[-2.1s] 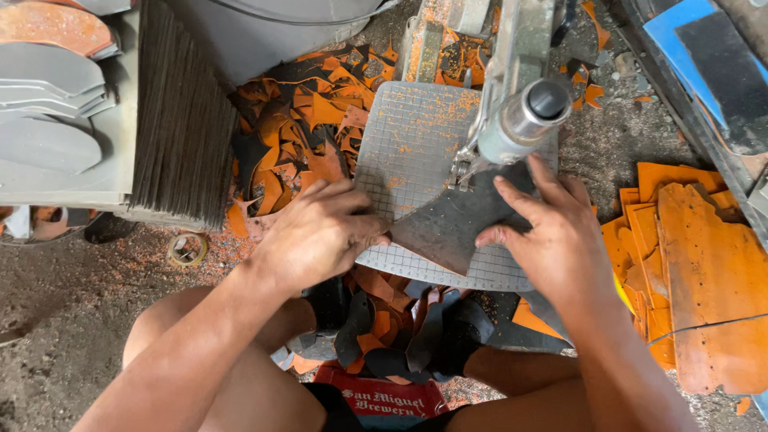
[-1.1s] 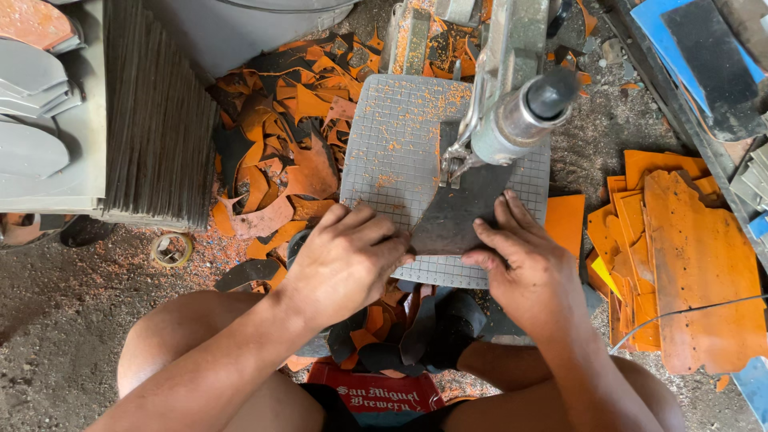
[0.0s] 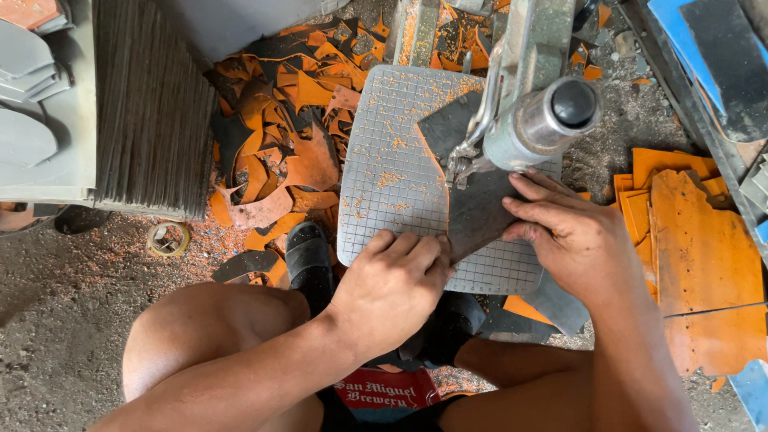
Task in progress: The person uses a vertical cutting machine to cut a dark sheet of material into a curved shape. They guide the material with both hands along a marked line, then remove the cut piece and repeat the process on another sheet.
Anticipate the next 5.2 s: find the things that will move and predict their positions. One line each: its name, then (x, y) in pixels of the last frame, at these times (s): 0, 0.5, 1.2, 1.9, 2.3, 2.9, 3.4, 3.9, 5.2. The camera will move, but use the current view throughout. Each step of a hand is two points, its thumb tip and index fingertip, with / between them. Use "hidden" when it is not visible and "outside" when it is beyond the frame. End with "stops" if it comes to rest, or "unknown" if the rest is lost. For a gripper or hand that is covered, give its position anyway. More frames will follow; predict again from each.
small curved dark sheet piece: (475, 186) (475, 181) (475, 171) (475, 159) (477, 155) (487, 154) (490, 190) (492, 190) (505, 191)
left hand: (443, 277)/(435, 260) (438, 273)/(444, 253) (452, 257)/(448, 243) (449, 246)/(453, 232) (447, 237)/(451, 223) (445, 215)/(450, 211) (427, 222)/(427, 212) (427, 217)/(433, 209) (429, 178)/(425, 161)
right hand: (522, 227)/(509, 205) (524, 215)/(513, 193) (528, 202)/(521, 175) (526, 191)/(521, 176) (525, 191)/(520, 173) (527, 179)/(518, 162) (503, 229)/(528, 190) (499, 226)/(525, 189) (486, 212)/(519, 189)

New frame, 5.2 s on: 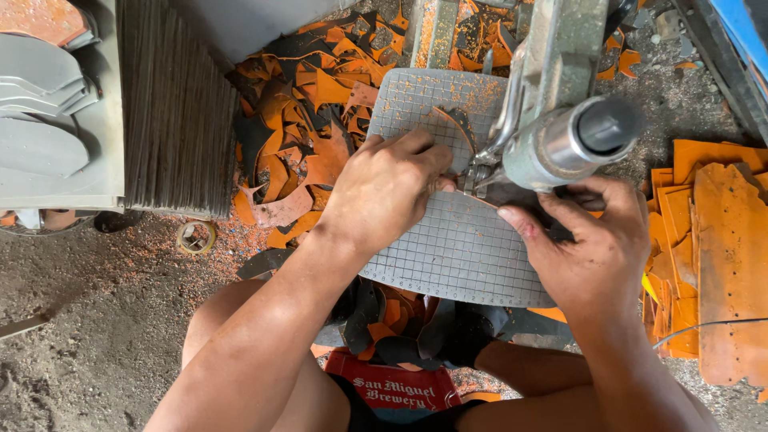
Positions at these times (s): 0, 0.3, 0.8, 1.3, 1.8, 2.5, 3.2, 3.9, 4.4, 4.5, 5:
small curved dark sheet piece: (528, 198) (532, 195) (579, 164) (519, 238) (495, 270) (500, 266) (499, 265) (500, 254) (505, 244) (506, 241) (505, 232)
left hand: (447, 185)/(443, 167) (448, 177)/(443, 161) (426, 63)/(413, 38) (476, 283)/(462, 228) (443, 275)/(443, 235) (443, 278)/(439, 245) (446, 271)/(435, 245) (450, 255)/(433, 241) (448, 245)/(438, 229) (449, 241)/(443, 219) (450, 231)/(438, 213)
right hand: (508, 219)/(543, 195) (508, 215)/(539, 192) (512, 218)/(548, 196) (514, 285)/(526, 243) (464, 355)/(490, 256) (528, 353)/(499, 266) (520, 343)/(495, 259) (499, 309)/(502, 248) (495, 295)/(501, 240) (495, 294)/(501, 237) (492, 279)/(502, 223)

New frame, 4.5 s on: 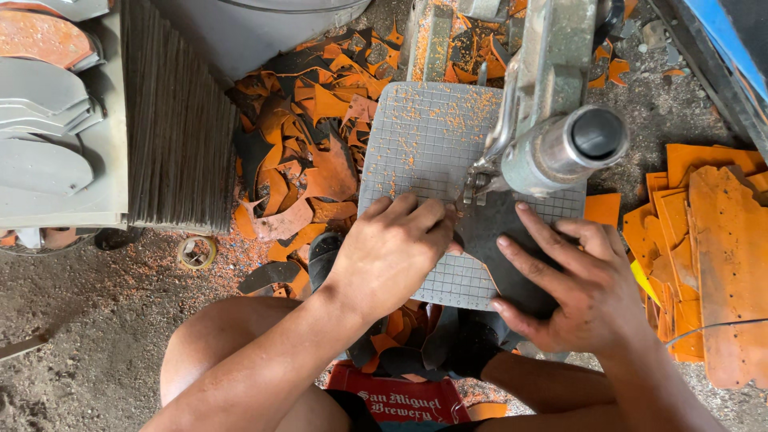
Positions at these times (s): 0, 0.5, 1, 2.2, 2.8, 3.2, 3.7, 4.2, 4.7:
small curved dark sheet piece: (506, 247) (505, 238) (507, 228) (498, 220) (495, 218) (492, 215) (495, 210) (523, 210) (514, 222)
left hand: (451, 248)/(444, 227) (451, 238)/(438, 221) (453, 225)/(448, 199) (449, 193)/(452, 170) (456, 181)/(459, 157) (459, 175)/(454, 152) (463, 168)/(486, 132) (391, 116)/(430, 75) (390, 127)/(392, 74)
right hand: (498, 300)/(501, 243) (494, 286)/(502, 229) (498, 268)/(503, 210) (474, 244)/(502, 182) (469, 229)/(504, 181) (464, 220)/(503, 181) (443, 230)/(498, 166) (567, 199)/(559, 166) (526, 275)/(530, 236)

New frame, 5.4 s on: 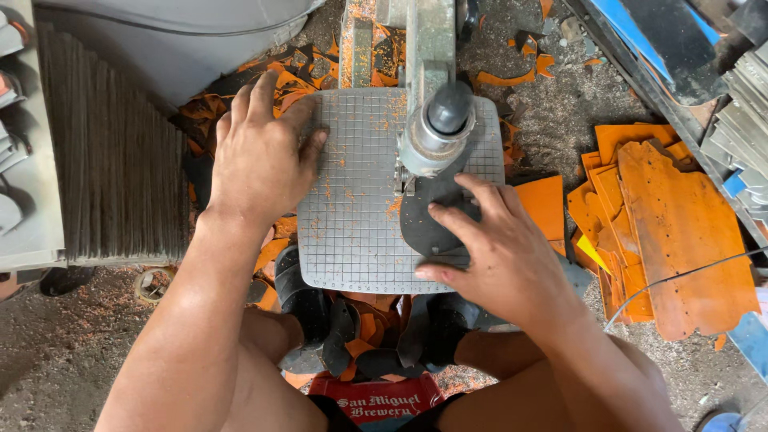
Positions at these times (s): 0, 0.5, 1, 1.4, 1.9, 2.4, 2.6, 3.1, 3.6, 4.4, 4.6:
small curved dark sheet piece: (442, 216) (444, 246) (430, 252) (440, 243) (438, 224) (436, 220) (434, 218) (432, 215) (428, 210) (437, 198) (437, 195)
left hand: (319, 137)/(311, 96) (324, 143)/(314, 97) (324, 152)/(302, 121) (412, 300)/(400, 250) (417, 269)/(399, 221) (415, 261)/(399, 214) (406, 256)/(394, 208) (401, 244)/(392, 200) (401, 234)/(389, 203) (404, 214)/(392, 186) (404, 210)/(390, 182)
right hand: (423, 278)/(435, 212) (475, 274)/(474, 219) (437, 303)/(441, 237) (454, 278)/(456, 237) (446, 262)/(439, 211) (433, 262)/(440, 208) (427, 260)/(439, 208) (424, 250)/(435, 202) (418, 242)/(435, 196) (419, 219)/(433, 182) (420, 213)/(437, 177)

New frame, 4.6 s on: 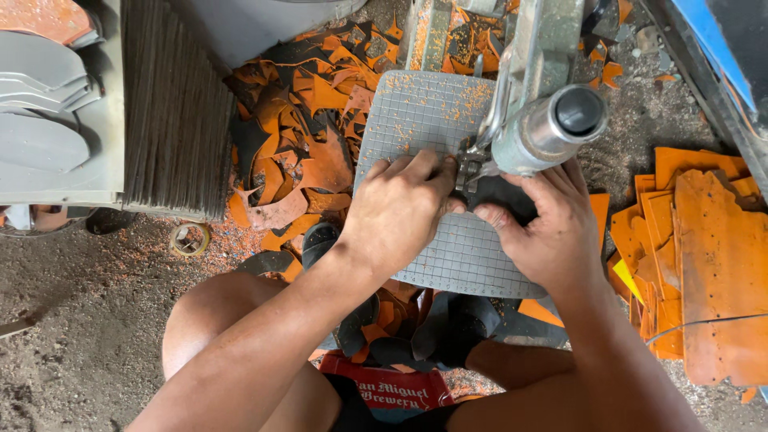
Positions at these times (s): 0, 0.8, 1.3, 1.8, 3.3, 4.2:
small curved dark sheet piece: (498, 196) (496, 216) (499, 234) (494, 228) (520, 230) hidden
left hand: (460, 206)/(450, 174) (450, 188)/(460, 155) (441, 256)/(434, 207) (466, 313)/(450, 269) (427, 175)/(473, 132) (316, 271)/(288, 262)
right hand: (476, 211)/(502, 177) (459, 245)/(505, 187) (482, 311)/(497, 222) (473, 299)/(493, 218) (501, 260)/(537, 224) (716, 384)/(718, 366)

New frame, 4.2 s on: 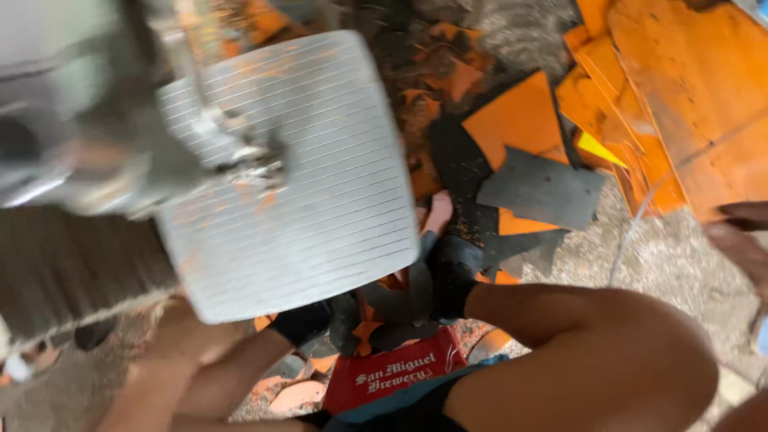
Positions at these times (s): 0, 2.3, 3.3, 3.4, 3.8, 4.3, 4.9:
large dark sheet with holes: hidden (531, 143) (386, 265) (383, 293) (463, 253) (343, 297) (324, 291)
left hand: (253, 309)/(229, 310) (293, 360)/(302, 333) (300, 352)/(310, 315) (285, 371)/(288, 326) (230, 349)/(282, 348) (304, 386)/(317, 353) (288, 366)/(311, 332)
right hand: (688, 242)/(689, 219) (687, 106)/(698, 115) (440, 253)/(428, 159) (449, 262)/(441, 153) (527, 248)/(533, 240) (428, 265)/(413, 242) (397, 200)/(366, 199)

